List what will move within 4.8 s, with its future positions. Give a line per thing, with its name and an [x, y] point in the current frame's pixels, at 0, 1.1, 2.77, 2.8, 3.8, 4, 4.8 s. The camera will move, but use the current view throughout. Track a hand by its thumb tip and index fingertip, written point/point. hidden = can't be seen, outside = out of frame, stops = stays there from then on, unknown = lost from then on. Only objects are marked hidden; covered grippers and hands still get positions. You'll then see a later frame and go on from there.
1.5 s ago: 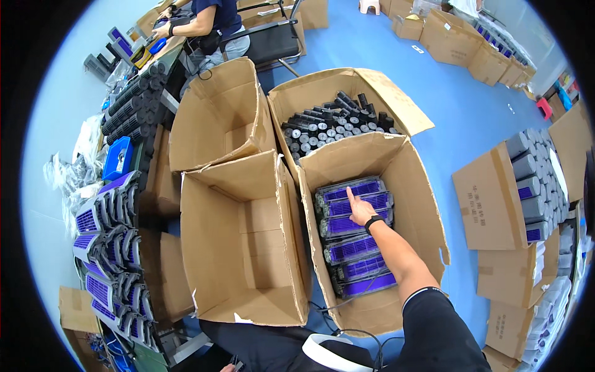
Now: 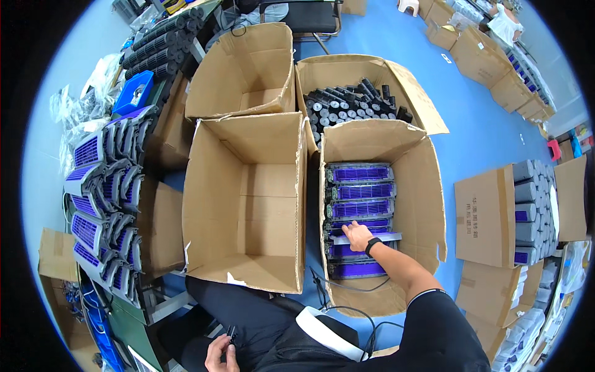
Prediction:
purple and gray fan grille panel: [361, 239] [366, 245] [140, 358] [140, 359] [145, 339] [139, 337] [135, 334]
purple and gray fan grille panel: hidden [364, 256] [151, 366] [151, 366] [142, 345] [156, 358] [153, 357]
narrow strip of black stickers: [231, 334] [229, 337] outside outside [151, 371] [149, 370] [139, 369]
left hand: [231, 347]/[228, 338] [228, 349]/[226, 341] outside outside [165, 370]/outside [165, 370]/outside [154, 367]/[138, 370]
right hand: [352, 243]/[346, 231] [348, 262]/[348, 240] outside/[138, 364] outside/[135, 361] [157, 334]/[131, 338] [148, 334]/[127, 335] [157, 337]/[128, 338]

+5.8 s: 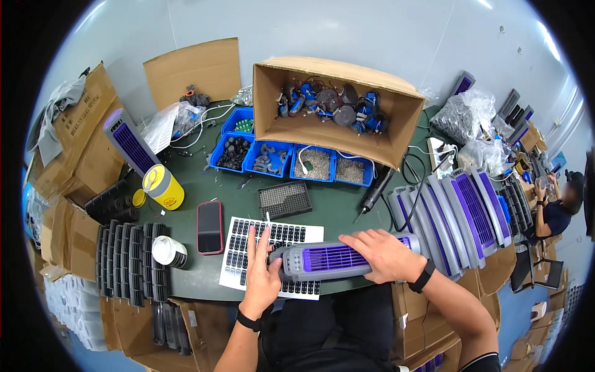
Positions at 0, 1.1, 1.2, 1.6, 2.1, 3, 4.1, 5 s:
purple and gray fan grille panel: [335, 274] hidden hidden hidden [342, 272] [341, 273] [339, 274] [325, 263]
left hand: [277, 261]/[268, 229] [298, 252]/[299, 249] [299, 253]/[298, 251] [296, 250]/[297, 236] [280, 257]/[296, 235] [286, 255]/[297, 233] [266, 260]/[290, 235] [260, 251]/[256, 240]
right hand: [369, 268]/[343, 236] [363, 270]/[348, 235] [364, 271]/[347, 235] [361, 272]/[348, 235] [363, 270]/[349, 234] [363, 269]/[349, 235] [364, 270]/[350, 234] [357, 268]/[346, 232]

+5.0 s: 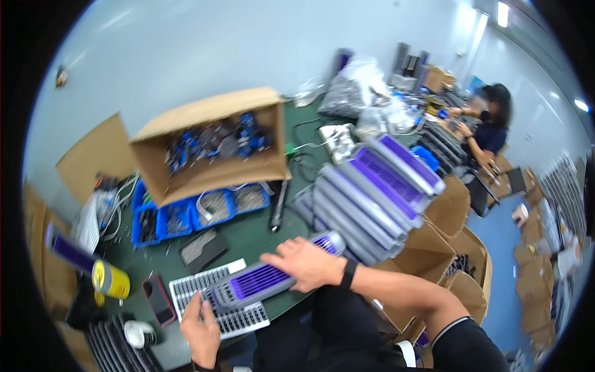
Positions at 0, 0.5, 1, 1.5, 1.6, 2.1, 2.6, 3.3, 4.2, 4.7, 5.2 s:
purple and gray fan grille panel: [284, 270] [390, 176] [400, 158] [389, 167] stops
purple and gray fan grille panel: [265, 290] [261, 274] [259, 273] [273, 287] [282, 294] [414, 153] stops
white sheet of black stickers: [218, 300] [218, 300] [218, 300] [218, 300] [218, 300] [218, 300] [221, 300] [225, 310] [227, 298] [225, 302] [251, 291]
narrow strip of black stickers: hidden hidden hidden hidden hidden hidden hidden [260, 330] [274, 309] [300, 326] [333, 343]
left hand: [204, 304]/[197, 295] [209, 297]/[208, 297] [206, 291]/[209, 297] [195, 296]/[198, 303] [205, 296]/[208, 300] [254, 312]/[256, 304] [244, 324]/[238, 303] [249, 325]/[247, 307] [263, 308]/[267, 302] [252, 322]/[252, 318] [322, 349]/[327, 342]
right hand: [295, 283]/[266, 256] [384, 204]/[396, 167] [381, 177]/[402, 152] [328, 295]/[307, 241] [333, 311]/[302, 262] [421, 178]/[428, 147] [433, 170]/[436, 157] [259, 328]/[260, 332] [267, 315]/[273, 317] [253, 294]/[262, 297] [409, 311]/[408, 303]

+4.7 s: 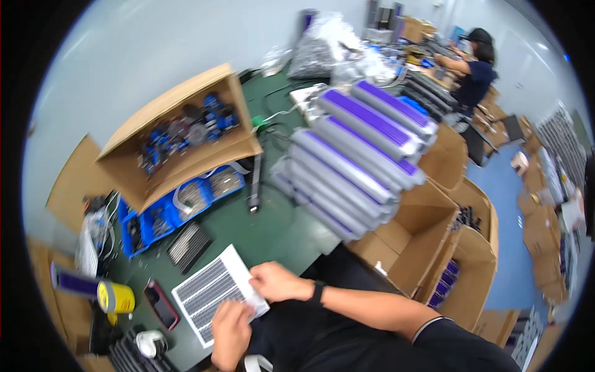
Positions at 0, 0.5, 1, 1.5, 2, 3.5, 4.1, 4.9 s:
narrow strip of black stickers: [297, 309] [331, 325] [383, 315] [384, 315] [383, 316] [368, 316] [364, 319] [359, 320]
left hand: [248, 311]/[247, 307] [321, 333]/[325, 325] [379, 321]/[382, 314] [382, 318]/[380, 310] [382, 320]/[379, 312] [367, 319]/[364, 312] [362, 323]/[358, 317] [355, 325]/[352, 319]
right hand: [248, 279]/[257, 281] [413, 280]/[412, 269] [427, 314]/[430, 312] [411, 311]/[412, 308] [418, 299]/[424, 290] [413, 313]/[413, 304] stops

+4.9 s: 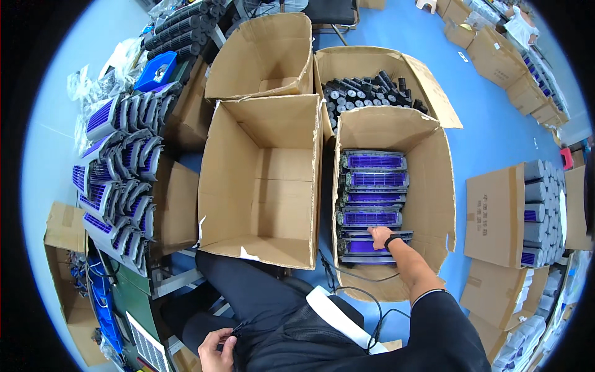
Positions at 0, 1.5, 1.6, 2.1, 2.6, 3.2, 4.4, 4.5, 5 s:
purple and gray fan grille panel: [375, 242] [133, 333] [136, 330] [130, 324] [129, 321] [134, 322] stops
purple and gray fan grille panel: [372, 257] [154, 335] [158, 333] [164, 321] [161, 326] [155, 332] [149, 327] [149, 327] [149, 337]
narrow strip of black stickers: [239, 328] [130, 341] [131, 338] [141, 338] [136, 340] [146, 352] hidden hidden hidden
left hand: [232, 338]/[230, 331] [135, 347]/[132, 342] [138, 344]/[134, 340] [146, 340]/[139, 339] [143, 346]/[138, 343] [154, 350]/[141, 351] [144, 349]/[142, 348] [145, 349]/[142, 349] [138, 357]/[128, 349]
right hand: [376, 244]/[369, 232] [151, 337]/[136, 338] [172, 348]/[141, 338] [155, 332]/[131, 314] [149, 320]/[130, 310] [156, 317]/[132, 314] stops

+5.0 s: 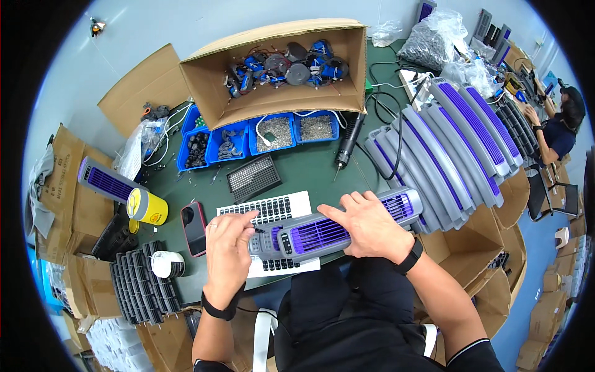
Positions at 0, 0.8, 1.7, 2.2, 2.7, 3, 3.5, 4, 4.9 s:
purple and gray fan grille panel: [349, 225] [349, 225] [350, 225] [349, 225] [350, 226] [351, 225] [352, 225] [482, 115] [497, 129]
purple and gray fan grille panel: [321, 246] [324, 248] [320, 245] [321, 246] [324, 248] [325, 247] [329, 245] [304, 228] [310, 226]
left hand: [248, 232]/[255, 214] [263, 236]/[271, 217] [241, 240]/[258, 207] [244, 243]/[265, 213] [245, 261]/[255, 237] [249, 263]/[258, 233] [261, 256]/[271, 228] [248, 234]/[241, 232] [250, 230]/[249, 228]
right hand: [350, 239]/[324, 208] [348, 240]/[325, 209] [349, 240]/[326, 206] [351, 239]/[325, 209] [351, 240]/[325, 208] [349, 241]/[326, 207] [347, 241]/[326, 209] [476, 140]/[483, 96] [468, 114]/[490, 90]

